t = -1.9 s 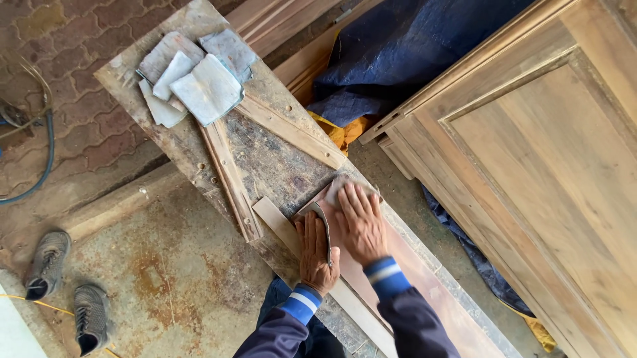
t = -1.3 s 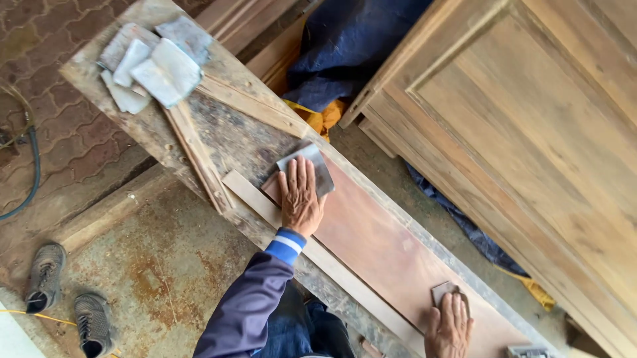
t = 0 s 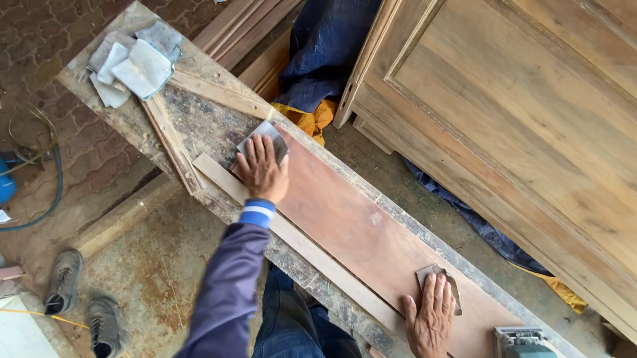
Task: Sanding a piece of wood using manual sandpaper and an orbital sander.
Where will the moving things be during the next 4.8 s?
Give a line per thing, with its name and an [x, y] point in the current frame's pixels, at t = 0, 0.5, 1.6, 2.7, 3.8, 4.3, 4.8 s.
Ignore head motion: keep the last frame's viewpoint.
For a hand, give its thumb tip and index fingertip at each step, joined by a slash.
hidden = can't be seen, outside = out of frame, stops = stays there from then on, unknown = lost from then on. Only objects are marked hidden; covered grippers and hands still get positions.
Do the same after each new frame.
pale blue-grey folded sandpaper: [264, 146] [321, 174] [239, 162] [242, 164] [239, 166] [239, 163] [277, 143]
worn brown folded sandpaper: [439, 288] [437, 288] [293, 147] [282, 128] [282, 126] [284, 130] [402, 279]
left hand: [293, 159]/[271, 135] [334, 198]/[336, 176] [261, 176]/[240, 153] [262, 183]/[240, 153] [262, 183]/[241, 154] [260, 182]/[239, 154] [297, 164]/[283, 134]
right hand: [408, 297]/[434, 276] [408, 297]/[432, 276] [276, 166]/[285, 141] [273, 153]/[274, 128] [265, 152]/[273, 124] [267, 157]/[274, 129] [373, 288]/[394, 269]

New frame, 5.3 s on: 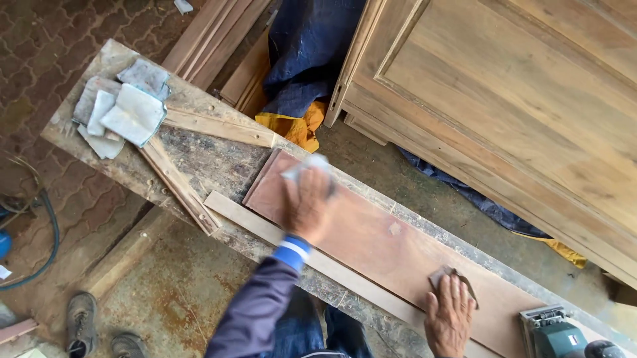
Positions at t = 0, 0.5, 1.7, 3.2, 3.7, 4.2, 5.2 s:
pale blue-grey folded sandpaper: [310, 178] [424, 260] [261, 174] [260, 167] stops
worn brown folded sandpaper: [453, 286] [470, 293] [442, 268] [355, 278] [312, 238] [299, 234] [425, 256]
left hand: [338, 204]/[329, 173] [418, 270]/[428, 244] [275, 195]/[269, 166] [268, 194]/[275, 165] [268, 194]/[275, 165] [269, 195]/[275, 166] [280, 191]/[278, 160]
right hand: [426, 294]/[442, 274] [441, 299]/[459, 281] [410, 259]/[434, 248] [329, 281]/[351, 267] [294, 244]/[315, 228] [279, 239]/[303, 223] [393, 248]/[418, 239]

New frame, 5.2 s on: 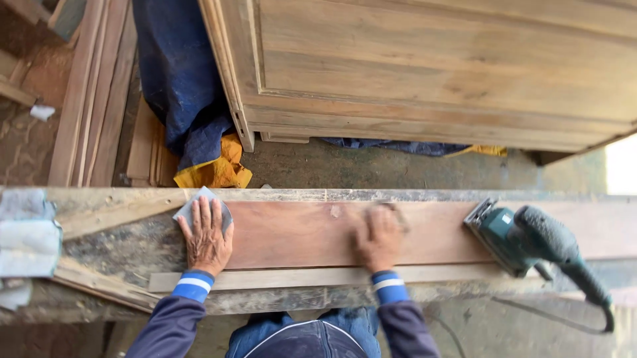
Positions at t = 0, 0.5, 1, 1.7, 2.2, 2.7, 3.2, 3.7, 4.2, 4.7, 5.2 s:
pale blue-grey folded sandpaper: [204, 212] [398, 237] [226, 262] [229, 259] stops
worn brown folded sandpaper: [383, 220] [438, 221] [397, 245] [333, 220] [333, 220] [338, 224] [354, 227] [356, 226] [359, 237] [358, 213] [362, 203]
left hand: [233, 227]/[217, 201] [398, 252]/[391, 220] [254, 248]/[224, 244] [258, 249]/[228, 244] stops
right hand: [355, 226]/[371, 208] [424, 240]/[427, 216] [388, 269]/[384, 239] [336, 252]/[322, 227] [335, 254]/[319, 227] [344, 260]/[327, 234] [351, 261]/[333, 235] [357, 257]/[340, 232] [358, 272]/[343, 244] [355, 245]/[343, 219] [359, 234]/[346, 208]

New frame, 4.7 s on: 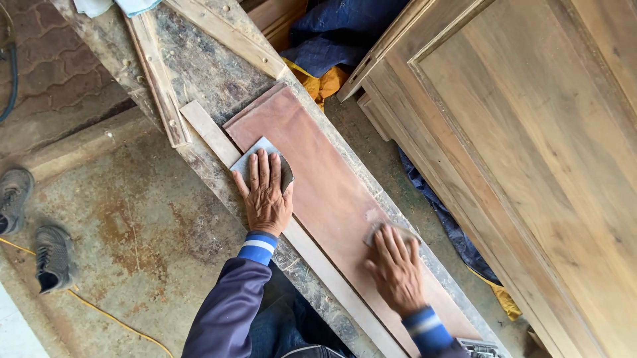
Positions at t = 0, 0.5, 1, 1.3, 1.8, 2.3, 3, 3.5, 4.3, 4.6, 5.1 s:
worn brown folded sandpaper: [393, 238] [405, 233] [334, 184] [318, 159] [324, 164] [298, 146] [254, 124] [274, 112] [291, 107] [311, 133] [317, 121]
left hand: [291, 181]/[274, 155] [292, 183]/[274, 156] [291, 187]/[270, 161] [293, 192]/[270, 162] [294, 191]/[271, 162] [293, 189]/[268, 163] [295, 189]/[270, 164] [294, 190]/[269, 163] [297, 192]/[274, 162] stops
right hand: [364, 259]/[376, 229] [376, 255]/[388, 224] [322, 212]/[320, 186] [307, 180]/[301, 156] [314, 186]/[305, 161] [287, 167]/[278, 142] [265, 152]/[243, 129] [273, 142]/[258, 118] [283, 133]/[274, 110] [302, 152]/[293, 128] [301, 136]/[297, 113]

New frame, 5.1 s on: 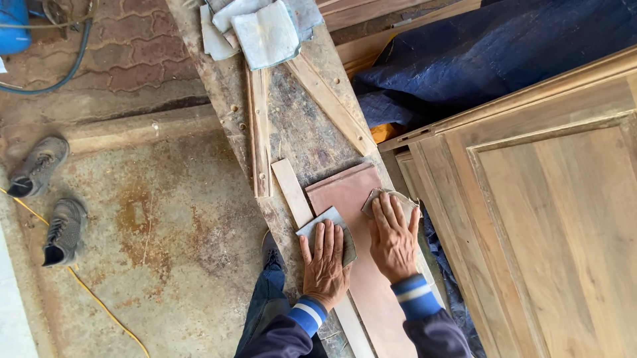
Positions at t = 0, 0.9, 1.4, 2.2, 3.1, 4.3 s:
pale blue-grey folded sandpaper: [327, 234] [323, 238] [357, 197] [414, 317] [340, 178] [349, 227]
worn brown folded sandpaper: [391, 207] [370, 212] outside outside outside outside
left hand: [350, 262]/[337, 226] [348, 263]/[335, 231] [376, 229]/[377, 207] [408, 328]/[432, 313] [356, 207]/[363, 181] [367, 248]/[363, 214]
right hand: [372, 216]/[373, 193] [355, 234]/[355, 209] outside outside outside outside

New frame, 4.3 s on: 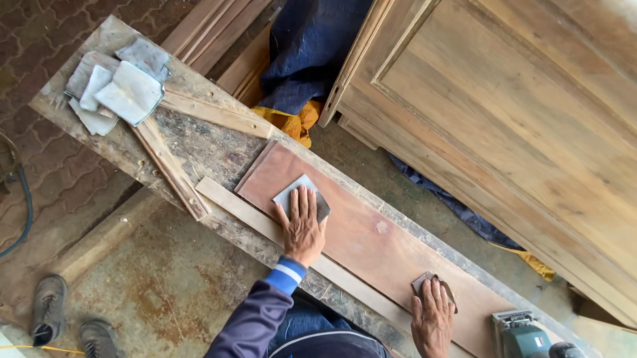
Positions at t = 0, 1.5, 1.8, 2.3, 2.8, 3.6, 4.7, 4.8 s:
pale blue-grey folded sandpaper: [302, 200] [300, 162] [306, 174] [311, 176] [227, 155] [214, 171] [210, 182] [209, 184]
worn brown folded sandpaper: [435, 292] [364, 236] [327, 230] [282, 226] [299, 216] [278, 173] [302, 171] [313, 187]
left hand: [326, 208]/[307, 183] [313, 179]/[314, 160] [330, 184]/[314, 164] [324, 186]/[315, 166] [228, 156]/[237, 155] [209, 173]/[225, 172] [209, 185]/[228, 199] [207, 185]/[226, 197]
right hand: [414, 299]/[426, 281] [344, 259]/[350, 233] [296, 256]/[294, 232] [280, 248]/[275, 221] [283, 242]/[280, 212] [259, 202]/[264, 174] [284, 194]/[289, 168] [294, 208]/[297, 181]

